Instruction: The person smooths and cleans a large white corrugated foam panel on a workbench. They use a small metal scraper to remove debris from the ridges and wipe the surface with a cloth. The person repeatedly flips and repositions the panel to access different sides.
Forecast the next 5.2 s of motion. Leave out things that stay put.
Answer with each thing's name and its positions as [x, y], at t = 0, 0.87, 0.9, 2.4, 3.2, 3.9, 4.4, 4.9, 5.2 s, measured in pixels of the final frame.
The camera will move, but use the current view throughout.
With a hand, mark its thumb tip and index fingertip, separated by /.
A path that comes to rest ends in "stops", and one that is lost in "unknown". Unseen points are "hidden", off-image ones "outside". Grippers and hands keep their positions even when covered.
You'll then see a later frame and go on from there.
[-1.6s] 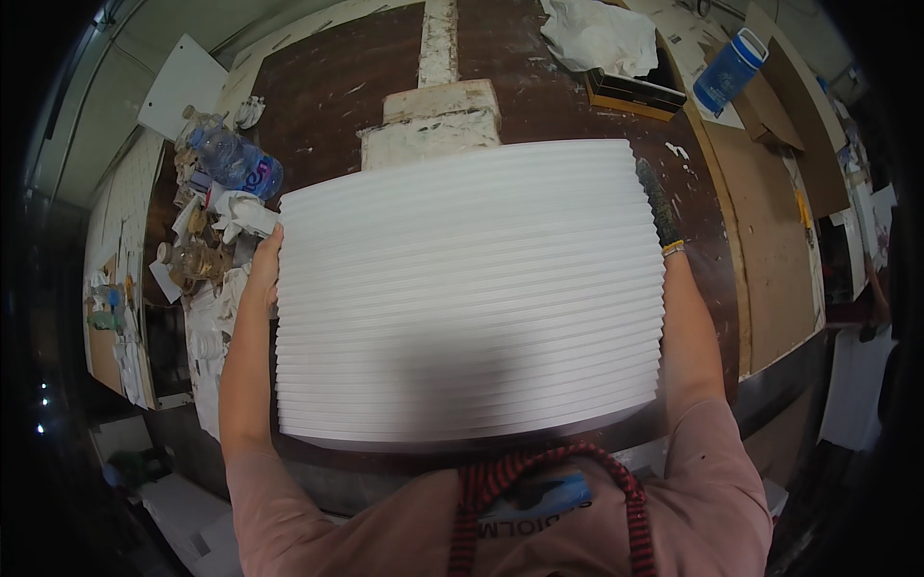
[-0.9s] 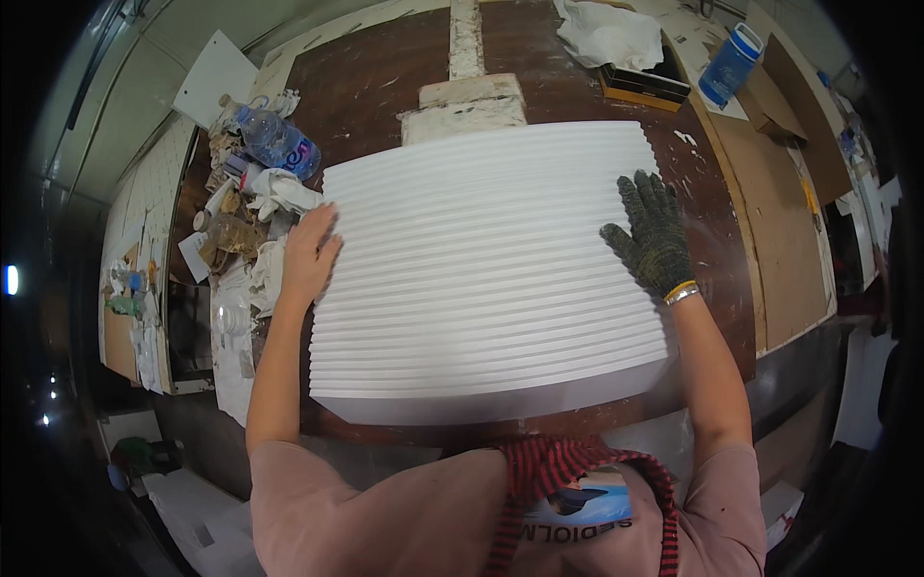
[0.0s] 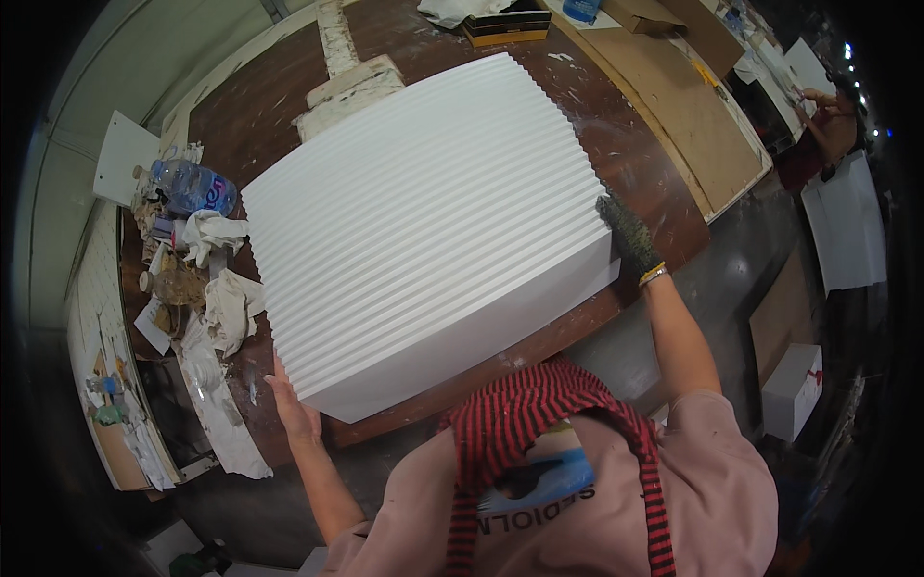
white ribbed panel box: [426, 231] [419, 233] [420, 232] [405, 239] stops
cream cloth rag: [231, 309] [231, 309] [231, 309] [231, 309] [231, 309] [231, 306] [255, 324] stops
left hand: [261, 377]/[281, 341] [259, 312]/[286, 286] [261, 310]/[287, 285] [307, 343]/[317, 347] [341, 350]/[345, 354] [238, 333]/[219, 329] [245, 367]/[230, 360] [245, 415]/[234, 414] [253, 340]/[240, 332]
right hand: [598, 205]/[597, 185] [590, 160]/[584, 159] [590, 159]/[585, 158] unknown

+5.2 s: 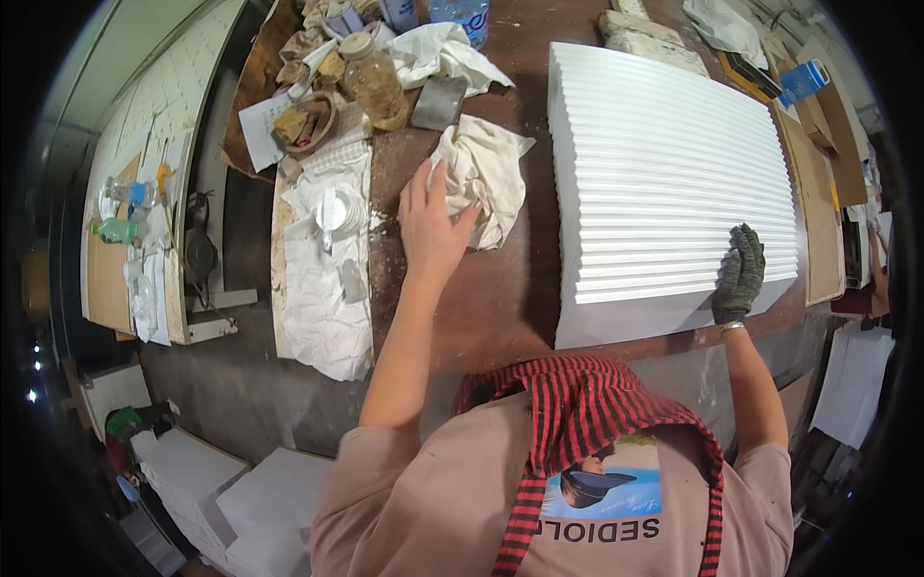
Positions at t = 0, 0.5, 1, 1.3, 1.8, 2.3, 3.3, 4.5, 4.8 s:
grey sanding block: [439, 102] [442, 98] [590, 269] [586, 201] [571, 87] [511, 43] [536, 210] [781, 145] [777, 187]
left hand: [464, 202]/[448, 183] [450, 124]/[436, 104] [537, 266]/[574, 243] [537, 212]/[570, 180] [537, 100]/[562, 69] [517, 70]/[511, 38] [536, 243]/[515, 202] [778, 167]/[784, 157] [771, 187]/[780, 179]
right hand: [736, 252]/[734, 231] [733, 256]/[733, 234] [731, 256]/[733, 235] [732, 258]/[732, 237] [733, 261]/[735, 238] [732, 259]/[732, 238] [710, 246]/[722, 224] [748, 292]/[763, 260] [750, 296]/[765, 262]

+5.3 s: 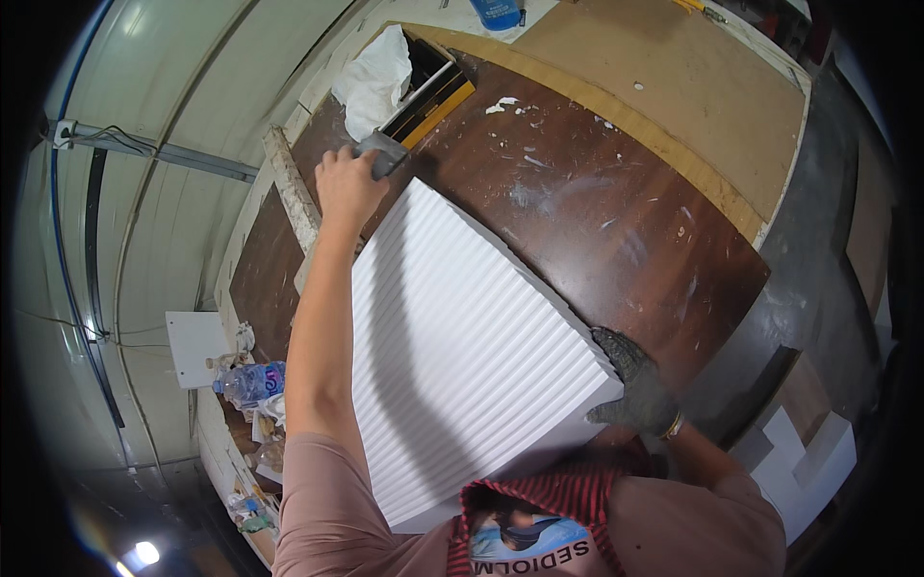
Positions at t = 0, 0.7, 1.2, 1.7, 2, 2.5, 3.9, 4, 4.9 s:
white ribbed panel box: [462, 353] [462, 353] [462, 353] [444, 369] [435, 372] [435, 386] stops
grey sanding block: [380, 154] [291, 467] [321, 441] stops
left hand: [391, 186]/[381, 155] [306, 476]/[293, 469] [339, 492]/[350, 471] [359, 501]/[375, 474] [343, 468]/[334, 454] [341, 365]/[306, 355] [391, 432]/[357, 409] [382, 442]/[347, 422] [358, 516]/[352, 517]
right hand: [587, 417]/[600, 336] [655, 332]/[648, 309] [633, 256]/[611, 253] [601, 226]/[589, 217] [539, 211]/[540, 193] [412, 251]/[397, 199] [442, 334]/[416, 281] [441, 340]/[416, 285] [408, 503]/[384, 490]

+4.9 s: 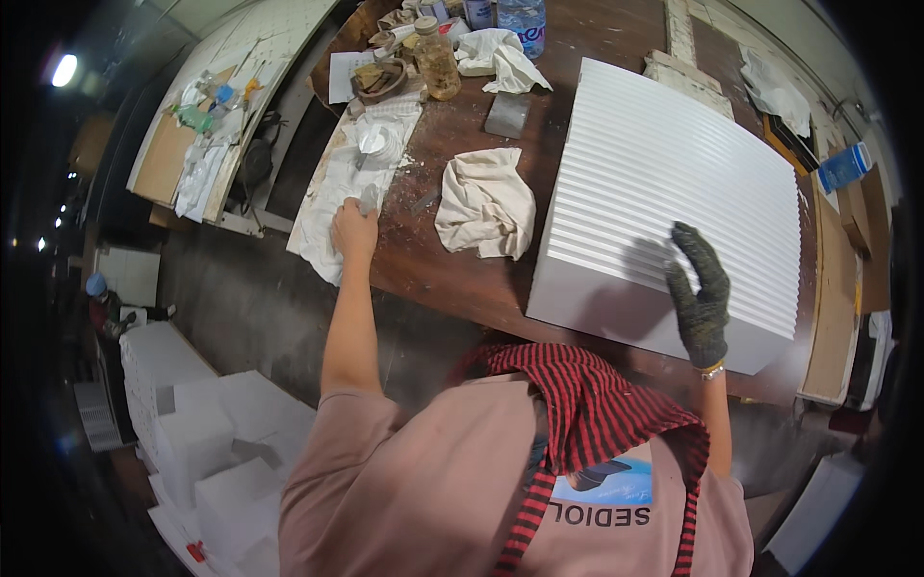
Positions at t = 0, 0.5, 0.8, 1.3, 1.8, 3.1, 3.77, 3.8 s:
small whitish sanding pad: [368, 199] [505, 228] [611, 231] [567, 229] [652, 252] [547, 230] [676, 268] [696, 275]
left hand: [368, 208]/[355, 203] [478, 237]/[500, 233] [514, 244]/[522, 222] [546, 304]/[546, 242] [544, 302]/[542, 243] [536, 299]/[535, 240] [522, 294]/[510, 241] [522, 294]/[510, 241]
right hand: [669, 266]/[677, 234] [514, 250]/[508, 226] [604, 247]/[617, 224] [580, 247]/[592, 230] [647, 261]/[663, 249] [555, 264]/[572, 235] [667, 281]/[677, 264] [689, 289]/[699, 274]

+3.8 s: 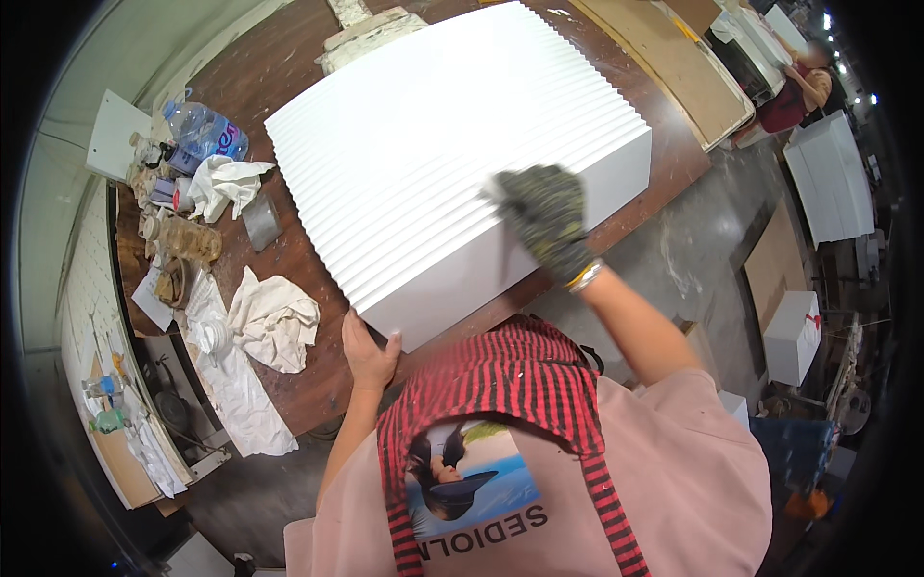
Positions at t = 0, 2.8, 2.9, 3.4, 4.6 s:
small whitish sanding pad: [494, 189] [408, 159] [411, 150] [423, 118] [321, 194]
left hand: [400, 332]/[354, 305] [400, 345]/[364, 319] [398, 341]/[364, 316] [417, 330]/[368, 297] [423, 331]/[379, 295]
right hand: [503, 204]/[498, 184] [416, 174]/[424, 167] [338, 242]/[344, 223] [412, 127]/[426, 129] [344, 195]/[334, 179]

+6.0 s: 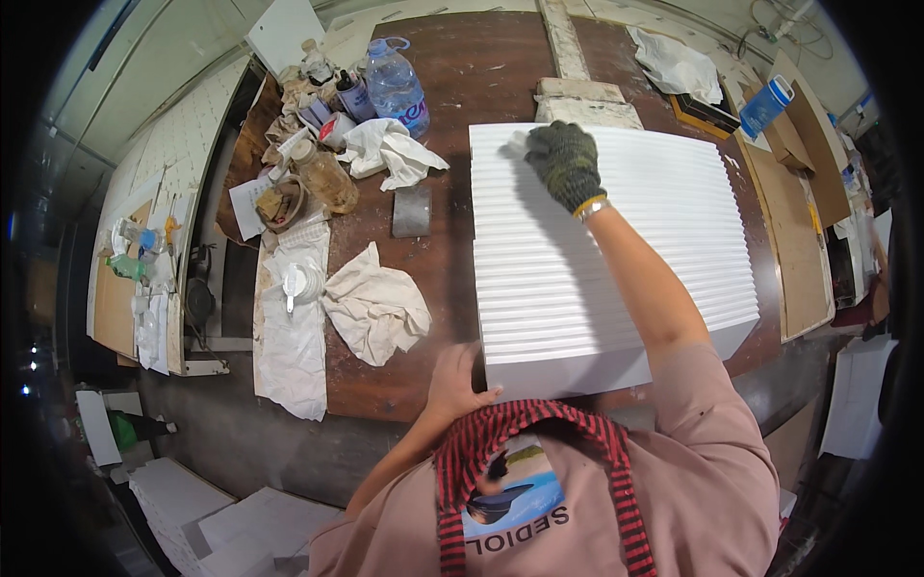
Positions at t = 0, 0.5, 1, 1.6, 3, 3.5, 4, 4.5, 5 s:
small whitish sanding pad: [517, 143] [491, 148] [468, 159] [470, 123] [549, 152] [620, 147] [592, 136] [569, 129] [689, 142]
left hand: [501, 390]/[474, 344] [501, 396]/[475, 348] [500, 396]/[478, 347] [500, 398]/[477, 348] [471, 387]/[455, 353] [483, 392]/[460, 353] [478, 394]/[455, 354] [469, 398]/[458, 360] [471, 391]/[458, 355]
right hand: [517, 157]/[520, 148] [503, 154]/[509, 148] [485, 151]/[498, 156] [483, 124]/[490, 128] [552, 166]/[556, 164] [624, 156]/[625, 156] [601, 137]/[606, 138] [575, 138]/[574, 131] [693, 145]/[694, 146]

